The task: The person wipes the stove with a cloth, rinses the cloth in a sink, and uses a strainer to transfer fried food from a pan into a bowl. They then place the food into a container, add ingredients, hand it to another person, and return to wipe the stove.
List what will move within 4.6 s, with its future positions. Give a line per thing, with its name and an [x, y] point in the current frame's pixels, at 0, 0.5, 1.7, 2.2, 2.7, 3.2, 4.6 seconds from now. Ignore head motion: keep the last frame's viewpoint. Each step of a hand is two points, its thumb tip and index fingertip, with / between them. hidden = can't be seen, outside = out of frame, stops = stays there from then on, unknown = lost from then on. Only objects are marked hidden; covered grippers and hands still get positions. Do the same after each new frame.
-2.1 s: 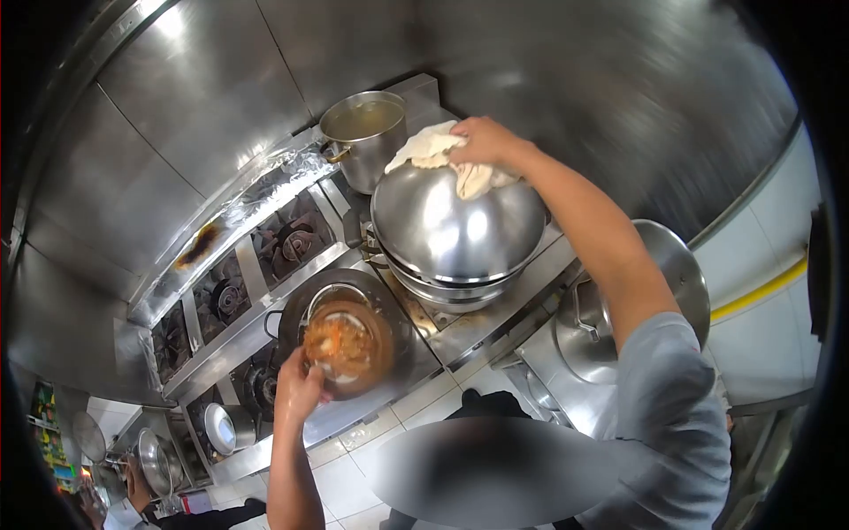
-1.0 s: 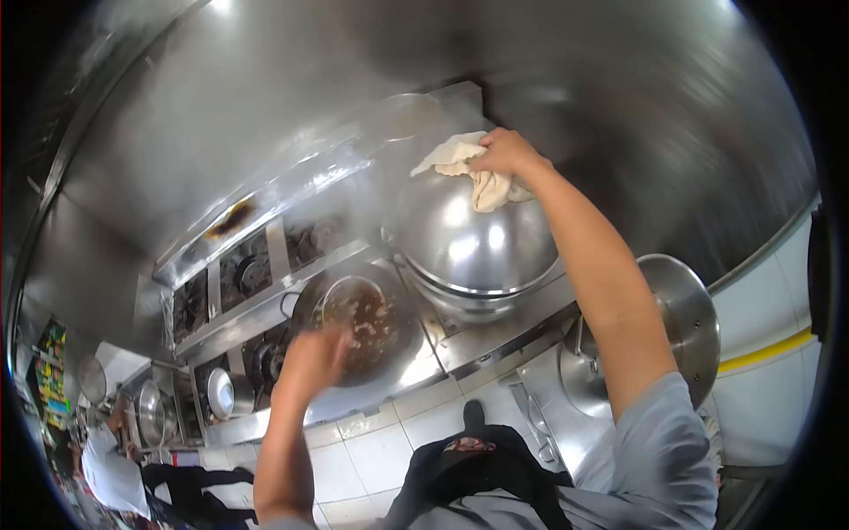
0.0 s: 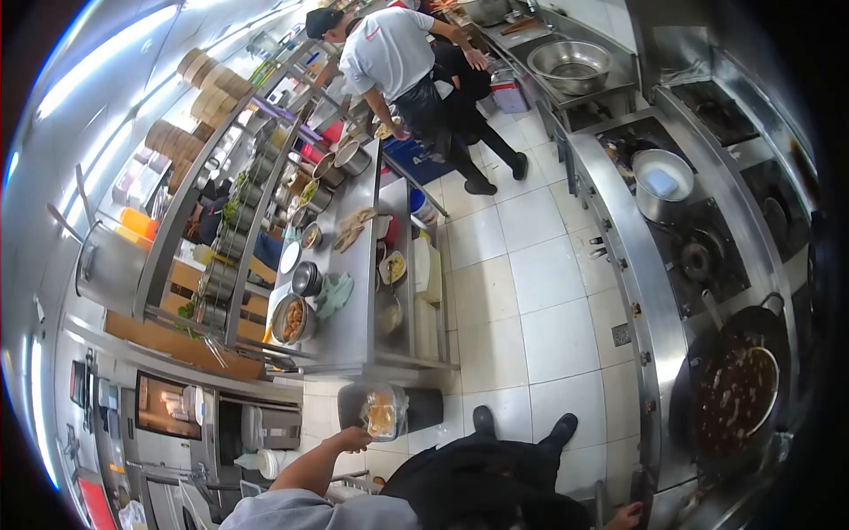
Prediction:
square white dish: hidden hidden hidden hidden hidden [301, 319] [266, 308]
left hand: [370, 436]/[370, 440] [346, 435]/[348, 433] [296, 435]/[300, 437] [277, 416]/[281, 414] [265, 391]/[271, 390] [270, 358]/[275, 359] [259, 302]/[263, 303]
right hand: [639, 505]/[643, 507] [611, 469]/[617, 470] [300, 407]/[308, 403] [285, 403]/[303, 412] [253, 348]/[257, 347] [300, 320]/[302, 321] [249, 316]/[249, 313]

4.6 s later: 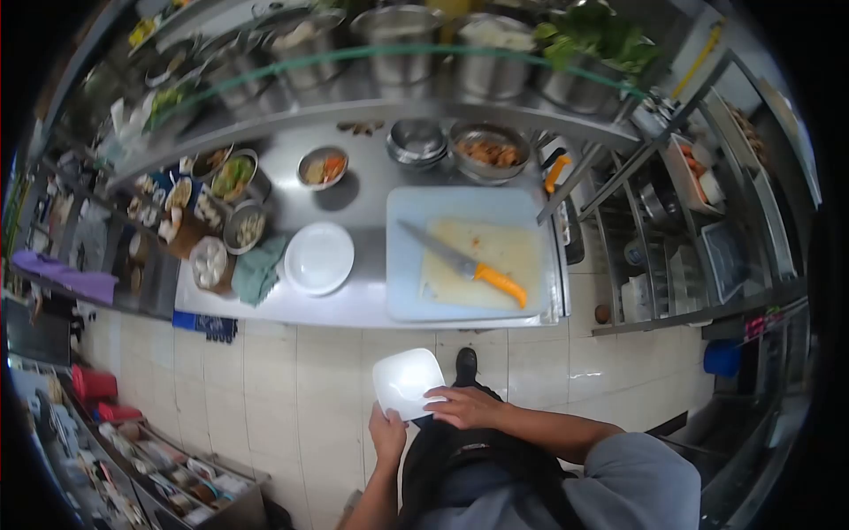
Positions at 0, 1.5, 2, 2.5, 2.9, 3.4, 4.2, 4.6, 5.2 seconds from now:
square white dish: [409, 383] [473, 234] stops
wide steel strainer bowl: [488, 151] [500, 177] [497, 178] stops
fried food pieces: [490, 152] [505, 167] [503, 167] [491, 170] [489, 171] [498, 168] [493, 215] stops
left hand: [389, 407]/[392, 398] [476, 182]/[457, 165] [481, 168]/[474, 153] [481, 185]/[467, 167] [485, 172]/[471, 155] [493, 175]/[472, 156] [482, 205]/[461, 203] [483, 148]/[468, 137] [477, 174]/[482, 153]
right hand: [443, 411]/[434, 404] [532, 174]/[542, 176] [530, 170]/[536, 166] [525, 171]/[536, 172] [525, 170]/[534, 174] [530, 171]/[538, 173] [536, 168]/[540, 164] [531, 165]/[533, 163] [531, 164]/[531, 163]

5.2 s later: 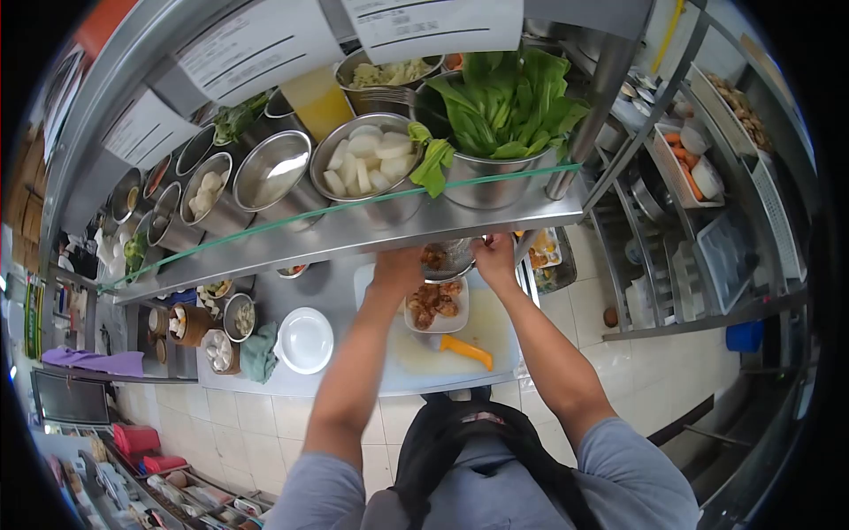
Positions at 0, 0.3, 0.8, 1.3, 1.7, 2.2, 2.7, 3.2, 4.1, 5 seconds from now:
square white dish: [436, 303] [436, 303] [436, 303] [436, 303] [436, 303] [436, 300] [365, 365] [272, 527] outside outside
wide steel strainer bowl: [440, 260] [441, 242] [442, 228] stops
fried food pieces: [432, 302] [432, 302] [437, 296] [445, 293] [440, 299] [435, 299] [348, 374] outside outside outside
left hand: [422, 257]/[424, 235] [420, 247]/[413, 234] [434, 313]/[415, 299] [437, 306]/[428, 291] [401, 338]/[394, 329] [411, 318]/[410, 318] [341, 393]/[345, 386] outside outside outside
right hand: [477, 235]/[476, 234] [472, 209]/[475, 207] [460, 289]/[451, 274] [473, 284]/[468, 262] [453, 300]/[455, 279] [462, 308]/[468, 282] [416, 355]/[412, 325] [310, 459]/[308, 456] outside outside

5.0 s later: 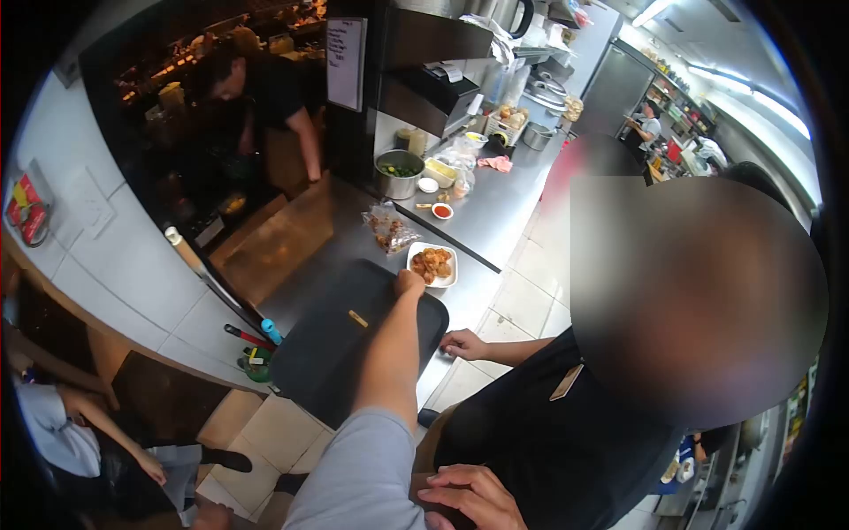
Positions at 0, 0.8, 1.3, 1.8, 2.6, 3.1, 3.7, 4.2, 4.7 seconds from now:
square white dish: [432, 265] [442, 307] [453, 353] hidden hidden hidden hidden hidden hidden
fried food pieces: [432, 264] [442, 306] [453, 353] hidden hidden hidden hidden hidden hidden
left hand: [414, 271]/[415, 276] outside outside outside unknown
right hand: [435, 517]/[431, 496] outside outside outside outside unknown

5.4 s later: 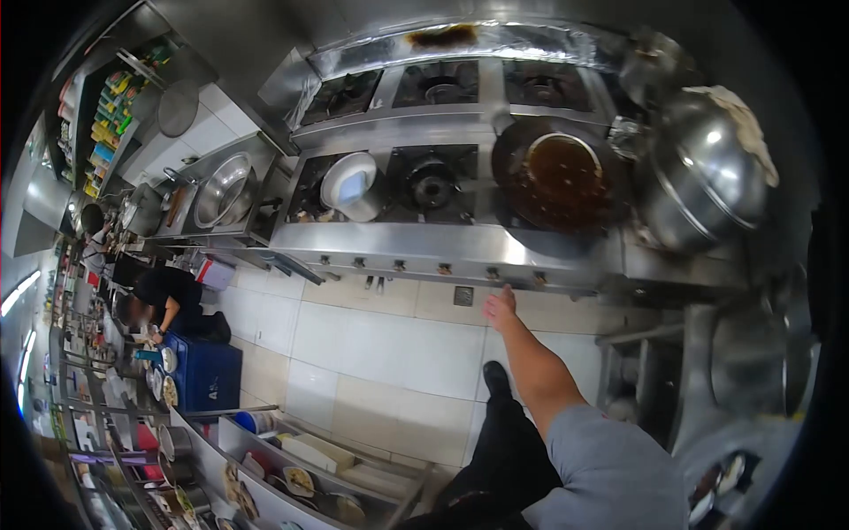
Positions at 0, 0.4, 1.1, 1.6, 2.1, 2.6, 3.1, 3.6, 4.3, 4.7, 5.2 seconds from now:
brown rag: [240, 492] [240, 492] [240, 492] [240, 492] [240, 492] [311, 447] [314, 147] [497, 99] [404, 114] [327, 136] [314, 126]
left hand: [315, 509]/[313, 507] [350, 488]/[350, 486] [346, 178]/[353, 159] [347, 171]/[358, 163] unknown
right hand: [504, 282]/[496, 285] [491, 269]/[491, 273] [493, 349]/[480, 359] [397, 378]/[398, 382] unknown

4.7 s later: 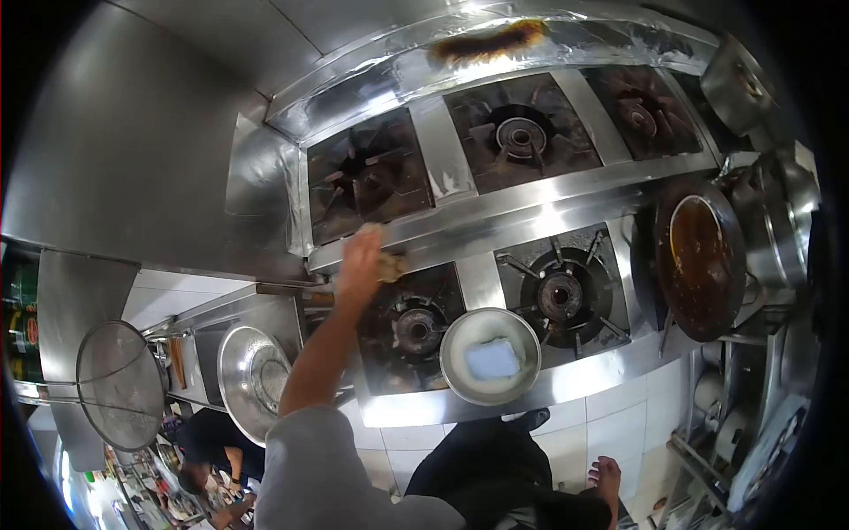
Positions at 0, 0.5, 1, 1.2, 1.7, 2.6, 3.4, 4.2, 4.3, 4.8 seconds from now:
brown rag: [383, 265] [345, 247] [335, 287] [341, 279] [335, 279] [377, 442] [502, 384] [442, 409] [536, 402] [681, 372]
small metal pot: [490, 355] [490, 355] [490, 355] [490, 355] [490, 355] [490, 355] [558, 429] [602, 493] [605, 499] [608, 509]
blue sponge: [492, 359] [492, 359] [492, 359] [492, 359] [492, 359] [492, 359] [555, 432] [596, 493] [599, 499] [602, 509]
left hand: [376, 257]/[377, 231] [353, 256]/[341, 239] [342, 295]/[326, 277] [344, 285]/[336, 275] [330, 282]/[329, 281] [377, 439]/[379, 433] [498, 364]/[510, 356] [453, 414]/[444, 400] [542, 410]/[542, 393] [667, 372]/[685, 367]
right hand: [601, 459]/[599, 455] [577, 461]/[575, 460] [586, 468]/[585, 468] [577, 469]/[576, 469] [583, 442]/[580, 443] [532, 380]/[535, 380] [578, 454]/[581, 442] [604, 518]/[609, 505] [606, 522]/[612, 510] outside/[612, 521]

